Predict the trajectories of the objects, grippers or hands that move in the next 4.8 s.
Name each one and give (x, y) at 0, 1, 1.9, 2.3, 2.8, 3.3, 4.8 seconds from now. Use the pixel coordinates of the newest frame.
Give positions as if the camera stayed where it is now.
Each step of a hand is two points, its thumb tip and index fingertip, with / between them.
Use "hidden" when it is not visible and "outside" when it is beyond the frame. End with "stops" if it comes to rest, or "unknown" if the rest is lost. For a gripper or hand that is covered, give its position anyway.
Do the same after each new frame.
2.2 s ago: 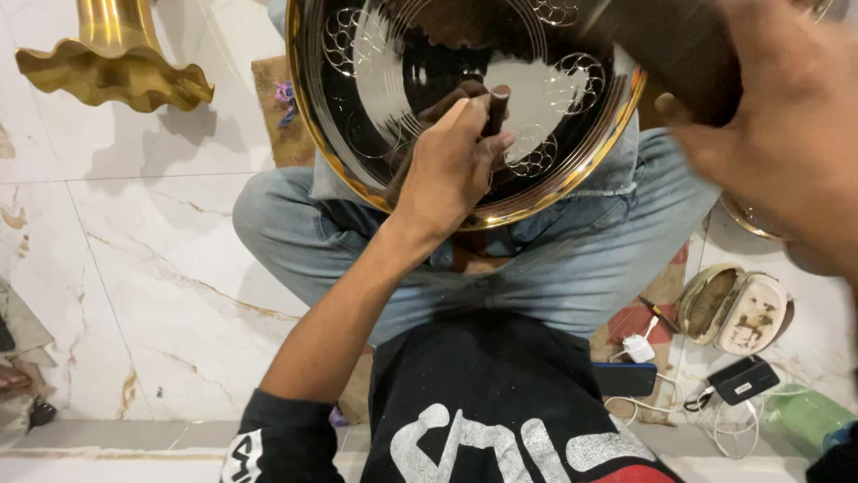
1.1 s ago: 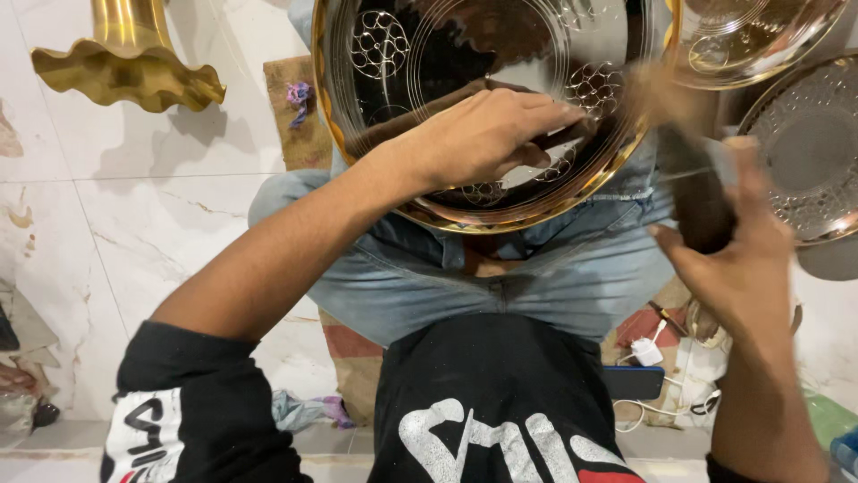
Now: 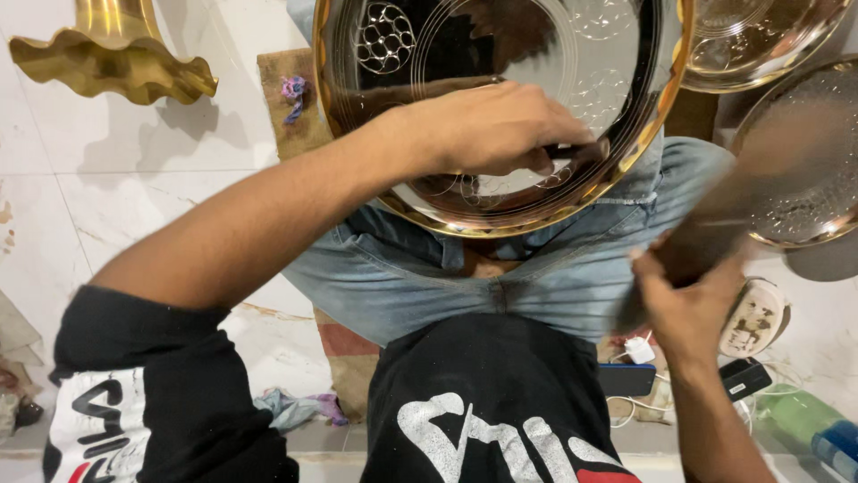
dark wooden mallet stick: (724, 215) (743, 161) (619, 306) (619, 306) (630, 278) (682, 197) (569, 113)
small metal engraving punch: (574, 152) (281, 151) (351, 225) (348, 216) (552, 124) (562, 148) (450, 160)
left hand: (544, 173)/(593, 141) (328, 150)/(307, 139) (381, 221)/(364, 207) (386, 210)/(363, 190) (541, 161)/(581, 108) (532, 172)/(588, 138) (481, 160)/(455, 156)
right hand: (638, 252)/(724, 209) (670, 218)/(791, 148) (588, 320)/(630, 279) (579, 341)/(614, 297) (604, 295)/(658, 251) (637, 259)/(737, 197) (658, 129)/(553, 47)

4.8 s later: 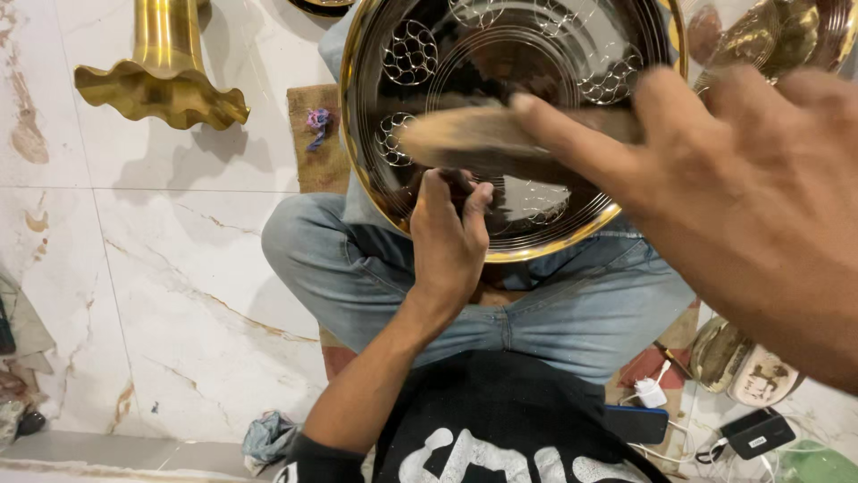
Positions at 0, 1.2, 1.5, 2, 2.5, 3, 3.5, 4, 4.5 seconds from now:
dark wooden mallet stick: (563, 141) (707, 256) (693, 263) (678, 138) (517, 136) (603, 85) (552, 112) (670, 122) (651, 223)
small metal engraving punch: (456, 185) (569, 191) (567, 198) (525, 151) (455, 182) (450, 181) (467, 169) (518, 153) (558, 190)
left hand: (486, 186)/(461, 182) (537, 216)/(592, 180) (538, 216)/(595, 195) (518, 173)/(531, 129) (484, 181)/(462, 181) (485, 176)/(461, 173) (496, 176)/(476, 169) (525, 182)/(525, 137) (545, 213)/(573, 182)
right hand: (647, 158)/(547, 83) (641, 298)/(752, 263) (642, 285)/(714, 254) (705, 214)/(733, 112) (670, 169)/(544, 84) (600, 128)/(595, 48) (630, 132)/(559, 79) (726, 200)/(701, 124) (657, 281)/(719, 234)

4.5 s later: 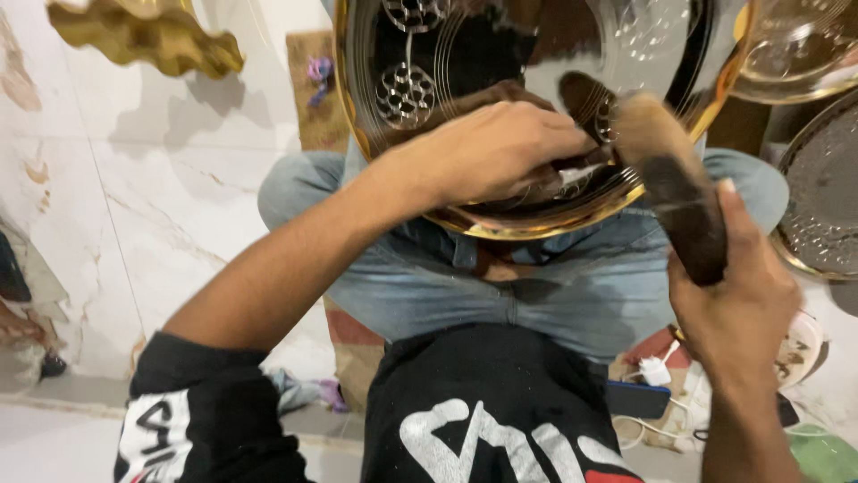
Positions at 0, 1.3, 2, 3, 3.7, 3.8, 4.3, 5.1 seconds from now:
dark wooden mallet stick: (677, 199) (618, 94) hidden (751, 257) (720, 237) (747, 281) (789, 166) (524, 142)
small metal engraving punch: (576, 158) (484, 144) (471, 148) (590, 179) (584, 169) (586, 171) (558, 141) (457, 171)
left hand: (560, 184)/(594, 150) (506, 161)/(489, 125) (504, 155)/(476, 135) (563, 207)/(604, 166) (547, 187)/(608, 155) (547, 187)/(610, 157) (529, 156)/(573, 120) (486, 162)/(454, 153)
right hand: (675, 262)/(753, 214) (692, 133)/(668, 60) unknown

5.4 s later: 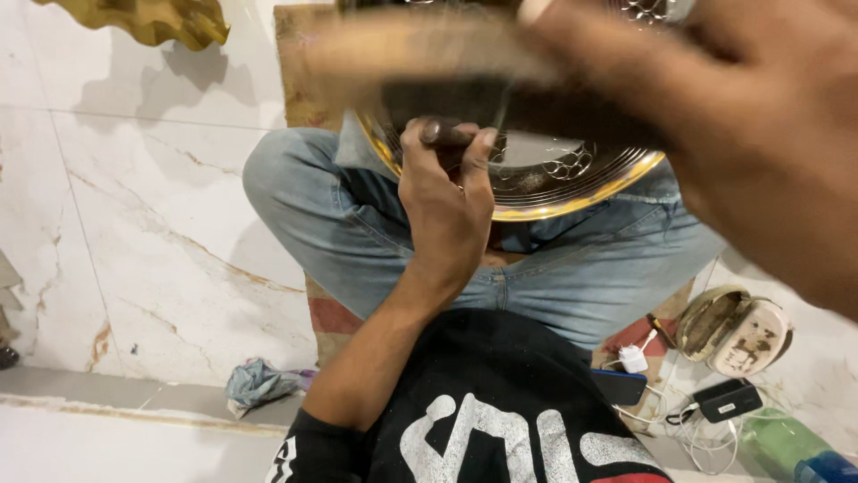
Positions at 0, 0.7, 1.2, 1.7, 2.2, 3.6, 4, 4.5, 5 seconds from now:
dark wooden mallet stick: (523, 83) (546, 69) (673, 98) (724, 235) (739, 259) (796, 43) (727, 160) (754, 205) (712, 116)
small metal engraving punch: (449, 137) (479, 130) (546, 113) (602, 149) (436, 22) (542, 73) (585, 101) (585, 86) (571, 84)
left hand: (489, 136)/(457, 123) (515, 129)/(490, 123) (556, 133)/(559, 86) (573, 174)/(612, 138) (488, 54)/(478, 8) (550, 112)/(563, 46) (567, 137)/(617, 90) (563, 122)/(616, 66) (556, 118)/(596, 61)
right hand: (638, 85)/(561, 18) (667, 75)/(592, 6) (731, 143)/(747, 69) (666, 262)/(741, 220) (653, 279)/(744, 261) (759, 149)/(817, 56) (705, 223)/(781, 158) (664, 250)/(782, 203) (712, 185)/(797, 90)

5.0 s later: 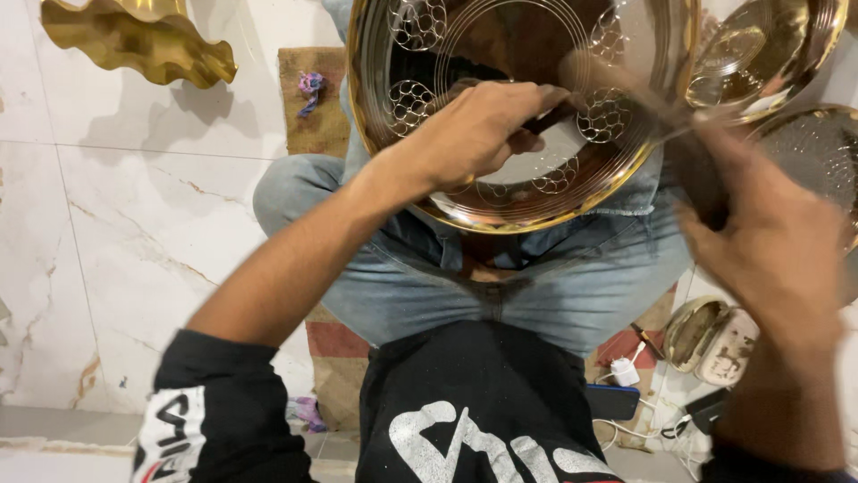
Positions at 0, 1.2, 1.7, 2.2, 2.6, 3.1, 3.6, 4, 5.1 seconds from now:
dark wooden mallet stick: (670, 141) (747, 106) (653, 222) (660, 168) (662, 97) (546, 88) (726, 97) (719, 205) (625, 90)
small metal engraving punch: (550, 115) (546, 123) (556, 138) (554, 131) (523, 116) (454, 141) (526, 127) (564, 166) (495, 123)
left hand: (539, 145)/(570, 97) (536, 150)/(554, 108) (544, 167)/(585, 132) (531, 148)/(575, 112) (521, 141)/(534, 96) (486, 145)/(464, 129) (528, 151)/(532, 114) (528, 177)/(579, 150) (497, 146)/(502, 104)
right hand: (676, 200)/(735, 118) (695, 193)/(764, 107) (625, 264)/(693, 223) (662, 214)/(766, 158) (690, 164)/(738, 88) (590, 126)/(549, 83) (683, 161)/(703, 74) (642, 254)/(704, 210) (690, 147)/(683, 71)

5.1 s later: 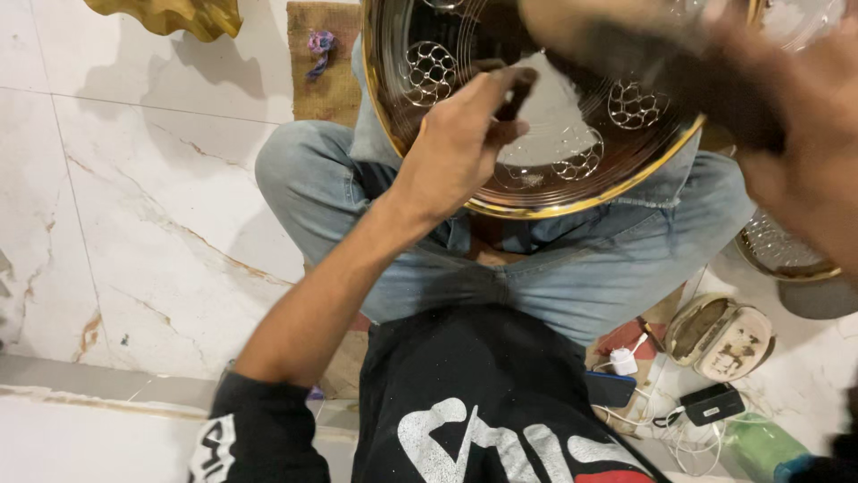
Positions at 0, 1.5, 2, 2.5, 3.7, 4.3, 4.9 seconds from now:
dark wooden mallet stick: (664, 67) (653, 263) (669, 277) (669, 293) stops
small metal engraving punch: (515, 97) hidden hidden hidden (370, 215) (337, 175) (300, 176)
flat grey disc with centre hole: (815, 295) (815, 295) (815, 295) (815, 295) (749, 255) (856, 199) outside
right hand: (727, 137)/(732, 49) (575, 279)/(641, 245) (573, 280)/(638, 246) (726, 247)/(749, 239) (789, 231)/(830, 265) outside outside

